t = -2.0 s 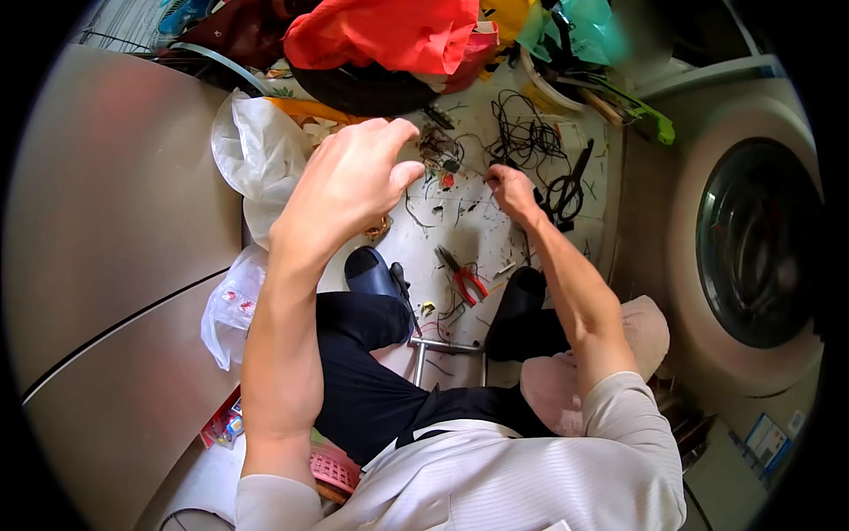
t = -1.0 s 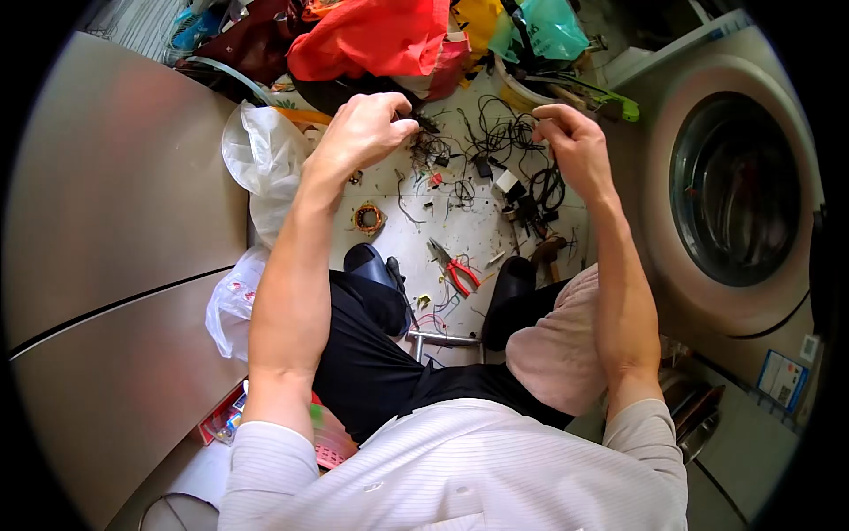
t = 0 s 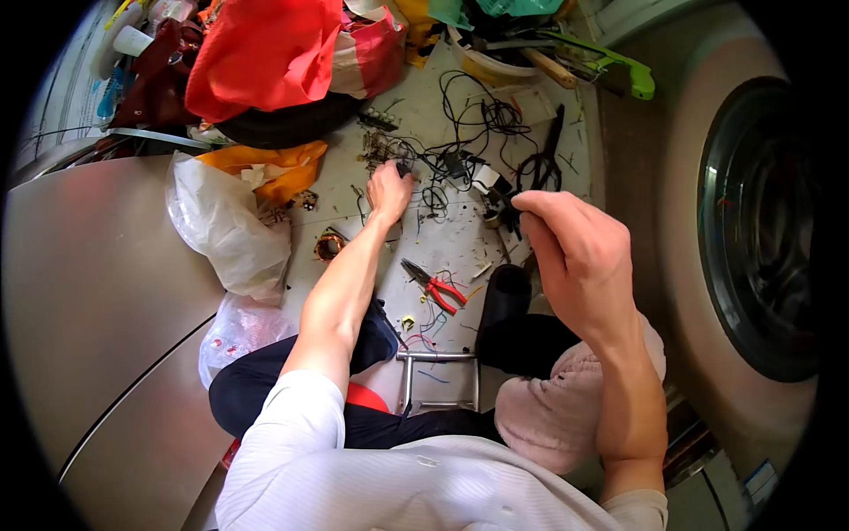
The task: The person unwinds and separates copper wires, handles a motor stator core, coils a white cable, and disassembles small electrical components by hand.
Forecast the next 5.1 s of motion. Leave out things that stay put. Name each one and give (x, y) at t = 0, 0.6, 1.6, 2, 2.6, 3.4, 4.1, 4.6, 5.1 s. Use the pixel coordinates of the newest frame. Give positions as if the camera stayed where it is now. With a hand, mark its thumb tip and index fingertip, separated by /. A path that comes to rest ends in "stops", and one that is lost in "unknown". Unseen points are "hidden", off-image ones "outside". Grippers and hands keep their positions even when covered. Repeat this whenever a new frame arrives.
small black electrical component with wire: (402, 169) (362, 246) (344, 271) (353, 265) (364, 272) (352, 277) (363, 279) (389, 297) (390, 291)
left hand: (408, 175)/(395, 169) (372, 267)/(352, 220) (335, 297)/(343, 238) (327, 268)/(360, 239) (362, 301)/(363, 266) (319, 276)/(346, 298) (339, 284)/(361, 287) (370, 297)/(357, 302) (365, 274)/(359, 305)
right hand: (532, 221)/(528, 208) (441, 233)/(430, 210) (395, 266)/(397, 256) (386, 289)/(392, 278) (387, 289)/(387, 274) (375, 288)/(390, 299) (364, 310)/(381, 298) (374, 336)/(425, 310) (377, 318)/(416, 297)

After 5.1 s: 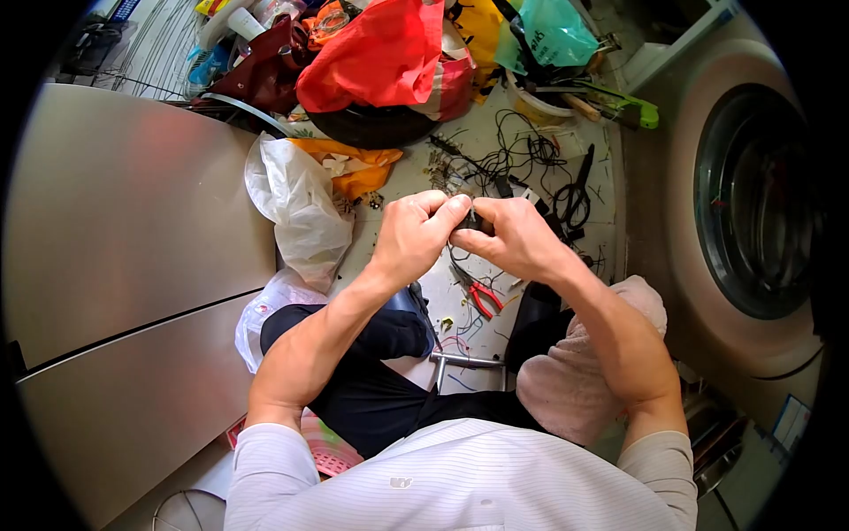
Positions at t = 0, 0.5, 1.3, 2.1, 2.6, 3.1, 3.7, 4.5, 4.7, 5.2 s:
small black electrical component with wire: (471, 220) (460, 222) (459, 214) (484, 180) (503, 167) (522, 166) (537, 155) (536, 159) (526, 159) (526, 167)
left hand: (459, 199)/(447, 229) (452, 197)/(453, 229) (456, 191)/(454, 225) (475, 174)/(465, 209) (497, 141)/(498, 174) (515, 140)/(498, 179) (527, 139)/(520, 176) (533, 164)/(522, 162) (514, 147)/(515, 183) (516, 153)/(516, 186)
right hand: (459, 239)/(486, 233) (455, 247)/(473, 226) (468, 220)/(477, 216) (486, 202)/(481, 189) (511, 178)/(517, 157) (536, 170)/(538, 168) (533, 165)/(534, 184) (537, 177)/(537, 190) (535, 175)/(544, 180) (536, 179)/(545, 190)

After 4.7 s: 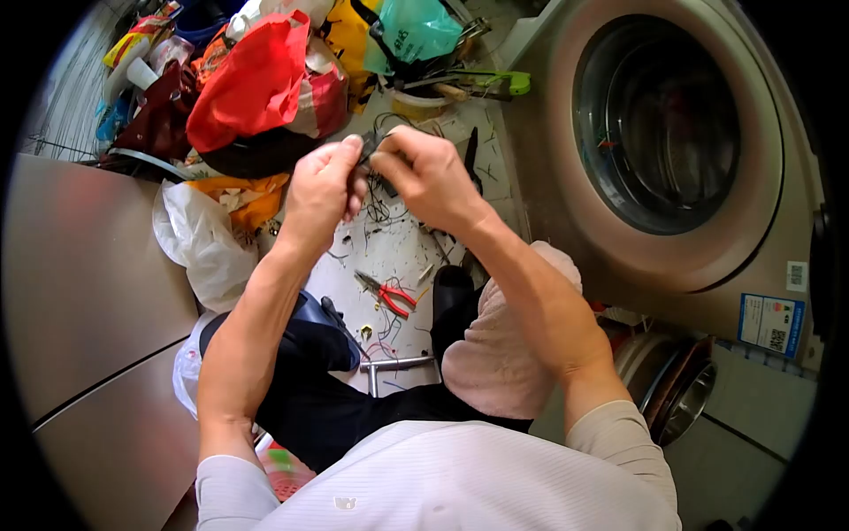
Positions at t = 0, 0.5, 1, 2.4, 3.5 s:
small black electrical component with wire: (367, 146) (369, 153) (367, 153) (357, 168) hidden
left hand: (354, 138)/(362, 171) (357, 143)/(365, 174) (356, 145)/(347, 167) (342, 152)/(356, 180) (242, 128)/(253, 142)
right hand: (377, 158)/(389, 161) (378, 161)/(391, 169) (372, 166)/(384, 175) (369, 176)/(373, 187) (379, 312)/(381, 310)

